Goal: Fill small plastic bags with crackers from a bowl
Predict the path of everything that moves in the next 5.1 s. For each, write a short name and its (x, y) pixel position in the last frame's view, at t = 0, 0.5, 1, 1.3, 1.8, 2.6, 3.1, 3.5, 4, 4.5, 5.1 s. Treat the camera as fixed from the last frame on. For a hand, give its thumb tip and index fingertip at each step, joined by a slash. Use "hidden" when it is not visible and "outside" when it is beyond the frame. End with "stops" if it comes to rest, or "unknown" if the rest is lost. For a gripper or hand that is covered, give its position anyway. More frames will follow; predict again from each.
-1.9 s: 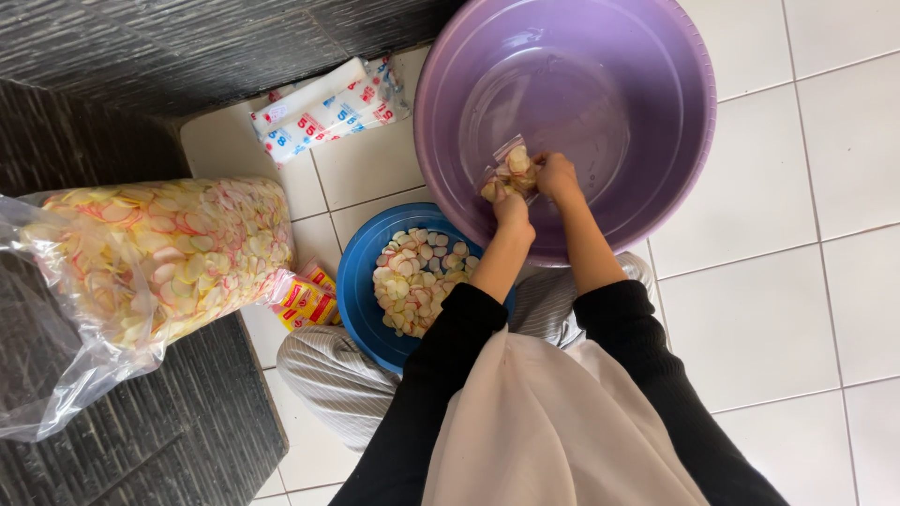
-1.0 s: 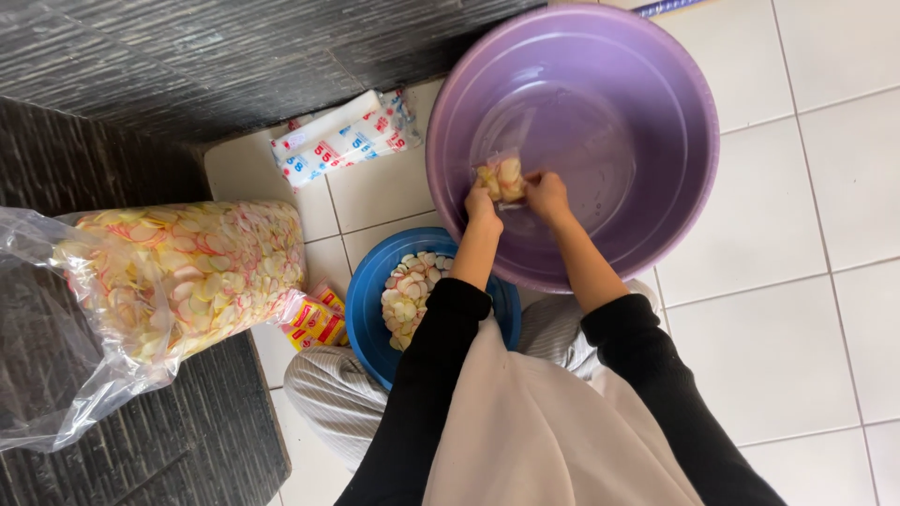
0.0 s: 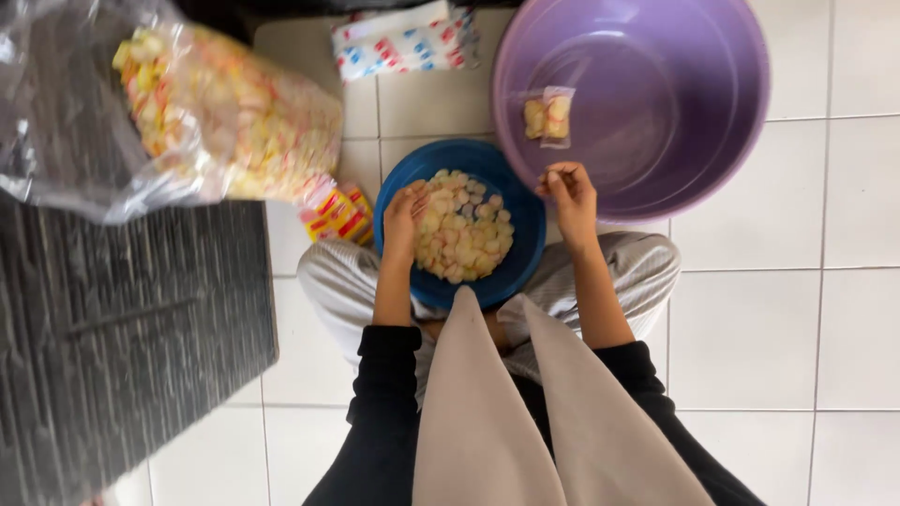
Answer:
yellow and red pack of plastic bags: (332, 207) (332, 207) (332, 207) (332, 207) (342, 220) (334, 233) (448, 299) (466, 332) (448, 321) (332, 236) (308, 207)
small clear zip bag: hidden hidden hidden hidden hidden hidden hidden hidden (463, 338) (361, 254) (344, 228)
left hand: (413, 191)/(422, 183) (460, 256)/(451, 233) (448, 250)/(448, 227) (331, 223)/(316, 210) (334, 215)/(324, 208) (369, 234)/(312, 204) (476, 297)/(451, 265) (485, 342)/(468, 308) (458, 350)/(436, 305) (335, 241)/(318, 233) (310, 216)/(274, 218)
right hand: (552, 173)/(550, 169) (477, 250)/(477, 218) (475, 260)/(470, 225) (385, 221)/(371, 213) (334, 207)/(325, 201) (342, 249)/(339, 245) (455, 332)/(451, 322) (472, 339)/(482, 338) (474, 324)/(477, 330) (362, 243)/(345, 227) (342, 216)/(348, 218)

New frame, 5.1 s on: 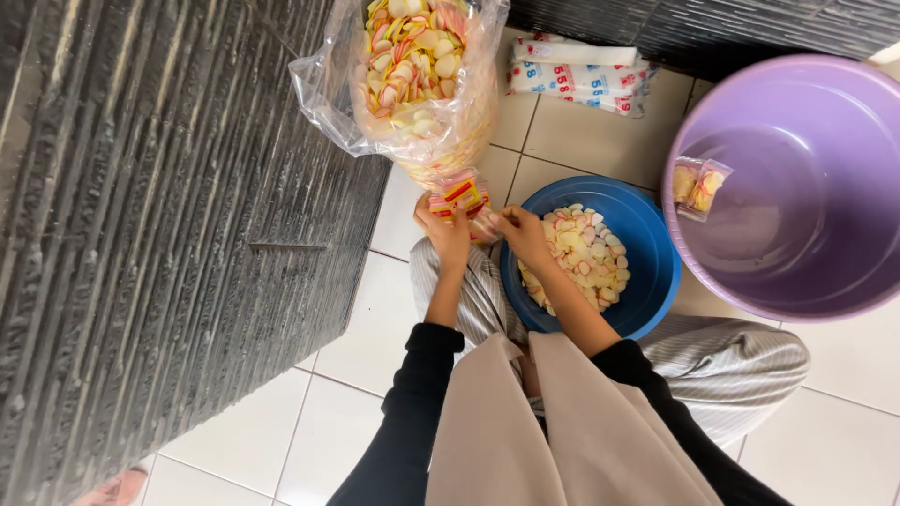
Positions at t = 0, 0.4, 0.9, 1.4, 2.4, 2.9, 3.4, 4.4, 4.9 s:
small clear zip bag: (488, 225) (564, 278) (650, 339) (647, 349) (628, 356) (625, 376) (631, 335) (620, 347) (613, 362)
left hand: (463, 203)/(429, 193) (567, 264)/(564, 262) (662, 374)/(644, 352) (634, 350)/(625, 357) (644, 385)/(650, 340) (631, 388)/(641, 340) (621, 353)/(629, 331) (599, 360)/(612, 314) (627, 350)/(641, 330)
right hand: (492, 213)/(494, 217) (576, 271)/(574, 263) (635, 344)/(642, 354) (630, 343)/(636, 355) (633, 344)/(639, 342) (635, 404)/(631, 389) (670, 349)/(670, 349) (667, 357)/(669, 361) (645, 388)/(652, 388)

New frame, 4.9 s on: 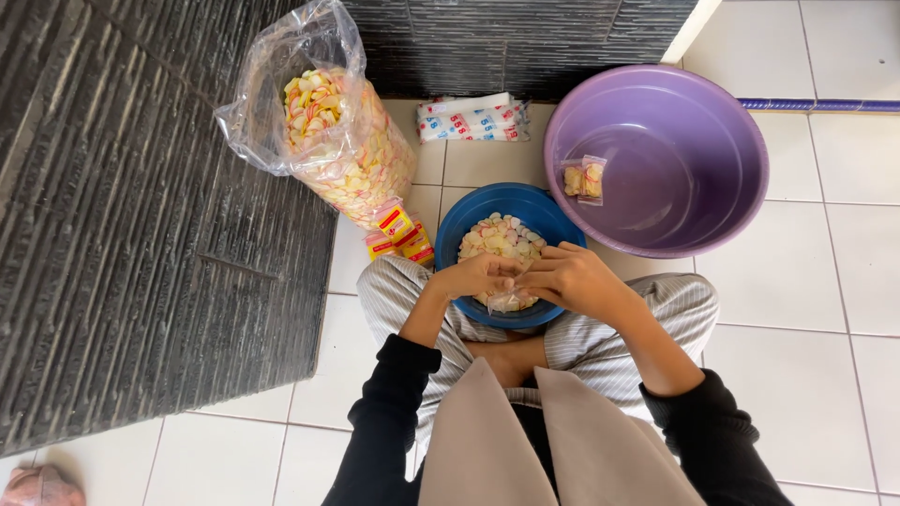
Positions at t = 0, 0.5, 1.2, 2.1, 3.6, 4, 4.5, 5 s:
small clear zip bag: (505, 291) (507, 262) (488, 245) (484, 257) (494, 253) (495, 245) (492, 245) (467, 241)
pinch of pale crackers: hidden hidden hidden (508, 274) (499, 269) (507, 266) (503, 260) (470, 251)
left hand: (520, 284)/(536, 273) (515, 266)/(525, 245) (474, 236)/(495, 227) (463, 244)/(495, 236) (464, 241)/(505, 214) (466, 239)/(499, 206) (460, 236)/(496, 204) (455, 238)/(474, 222)
right hand: (520, 291)/(524, 289) (514, 254)/(511, 249) (512, 292)/(508, 271) (507, 287)/(506, 271) (508, 279)/(506, 302) (505, 284)/(500, 295) (533, 245)/(521, 255) (507, 269)/(503, 258)

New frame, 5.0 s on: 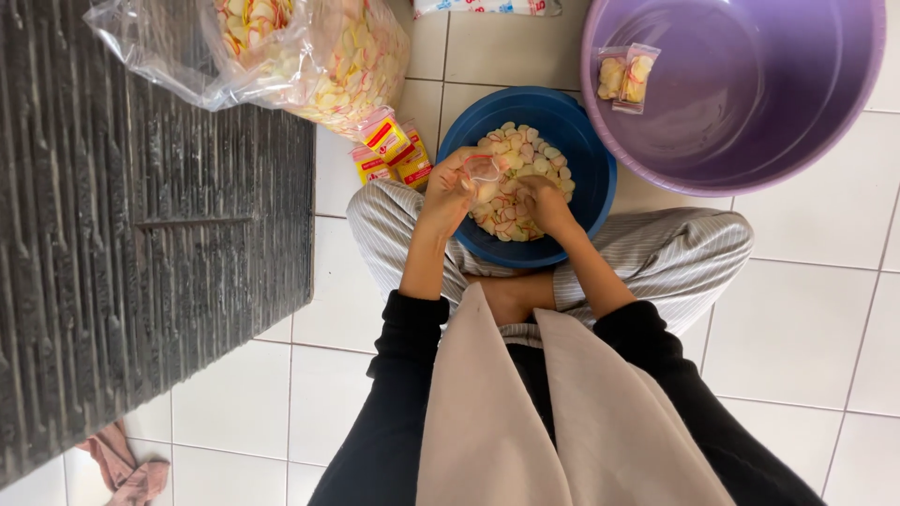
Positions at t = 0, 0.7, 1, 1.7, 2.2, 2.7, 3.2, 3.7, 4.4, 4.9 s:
small clear zip bag: (482, 177) (475, 164) (482, 186) (515, 250) (514, 257) (513, 253) (527, 220) (519, 197) (515, 226) (482, 199)
pinch of yellow crackers: hidden (528, 159) (528, 137) (514, 253) (516, 261) (515, 253) (525, 234) (517, 218) hidden hidden
left hand: (468, 178)/(491, 149) (460, 159)/(486, 139) (460, 181)/(499, 153) (483, 243)/(540, 218) (474, 229)/(541, 197) (467, 221)/(542, 202) (496, 259)/(526, 191) (515, 221)/(509, 183) (500, 205)/(554, 174) (446, 183)/(513, 188)
right hand: (524, 192)/(520, 177) (510, 162)/(521, 155) (523, 140)/(530, 126) (529, 255)/(511, 239) (511, 269)/(503, 253) (510, 282)/(523, 252) (542, 234)/(543, 237) (529, 212)/(522, 206) (523, 251)/(526, 237) (546, 155)/(543, 143)

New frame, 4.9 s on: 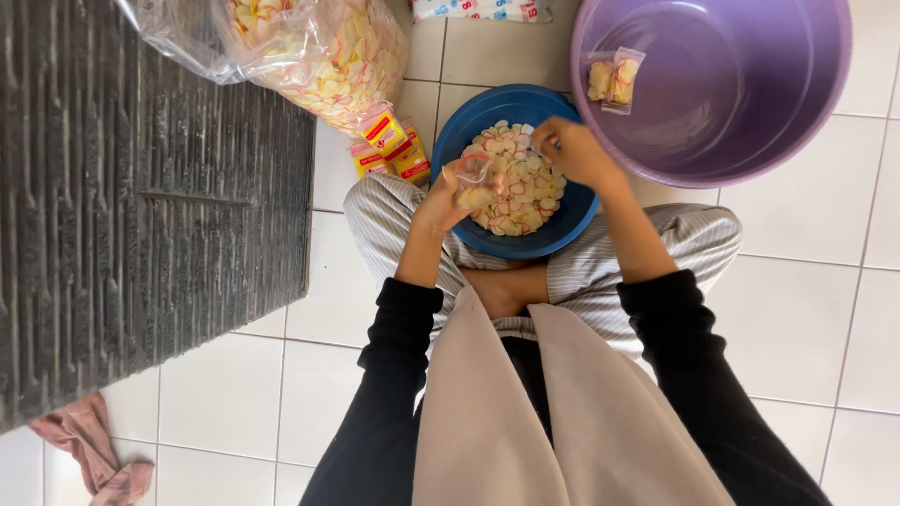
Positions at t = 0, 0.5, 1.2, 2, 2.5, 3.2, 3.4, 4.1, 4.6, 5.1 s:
small clear zip bag: (475, 181) (471, 169) (479, 183) (511, 232) (518, 252) (504, 232) (504, 221) (488, 170) (486, 163) (492, 173)
pinch of yellow crackers: hidden hidden (530, 162) (525, 232) (523, 240) hidden hidden hidden hidden hidden
pinch of pink-edged crackers: hidden hidden hidden hidden hidden hidden hidden hidden (526, 165) (527, 132)
left hand: (442, 164)/(505, 173) (444, 158)/(495, 164) (449, 173)/(504, 172) (482, 214)/(549, 204) (482, 230)/(551, 222) (474, 223)/(547, 221) (473, 208)/(531, 200) (457, 155)/(516, 167) (460, 147)/(510, 154) (465, 160)/(520, 159)
right hand: (537, 149)/(534, 138) (506, 181)/(503, 167) (537, 158)/(519, 147) (526, 230)/(508, 216) (523, 238)/(521, 234) (544, 195)/(525, 180) (548, 178)/(534, 161) (542, 165)/(530, 148) (523, 169)/(526, 158) (525, 137)/(523, 128)

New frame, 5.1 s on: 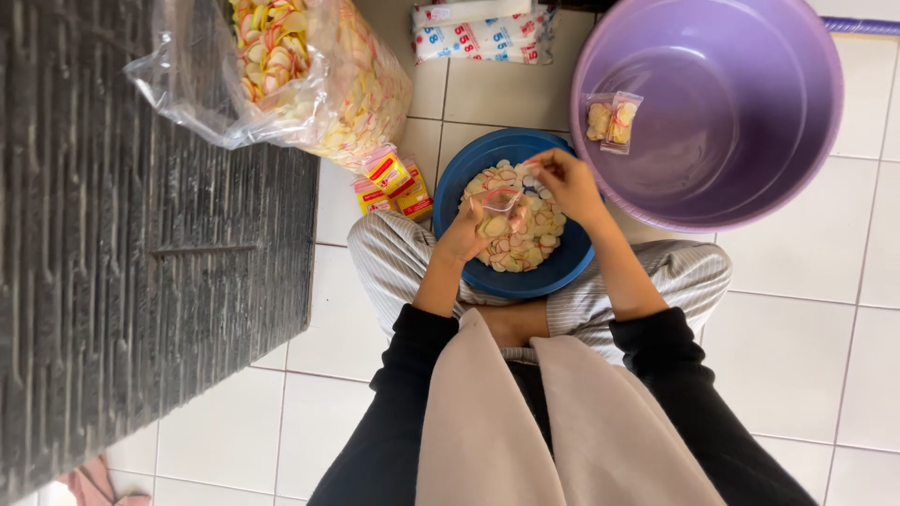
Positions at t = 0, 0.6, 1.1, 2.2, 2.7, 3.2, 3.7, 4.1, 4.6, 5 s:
small clear zip bag: (496, 212) (516, 275) (522, 274) (527, 273) (528, 261) (513, 272) (505, 229) (500, 207) (503, 203) (498, 212)
pinch of pink-edged crackers: (530, 169) (514, 261) (524, 258) hidden hidden hidden hidden hidden hidden hidden
pinch of yellow crackers: hidden hidden hidden hidden hidden hidden hidden hidden (534, 214) (539, 189)
left hand: (471, 200)/(524, 198) (488, 248)/(548, 248) (503, 244)/(554, 255) (510, 250)/(547, 236) (509, 249)/(541, 250) (493, 247)/(545, 265) (478, 225)/(531, 211) (478, 213)/(522, 189) (481, 204)/(525, 186) (474, 206)/(525, 188)
right hand: (528, 173)/(526, 165) (529, 254)/(530, 259) (539, 249)/(545, 255) (533, 271)/(536, 268) (534, 263)/(546, 262) (533, 266)/(539, 257) (546, 188)/(538, 180) (525, 225)/(526, 203) (529, 218)/(523, 209) (547, 188)/(538, 180)

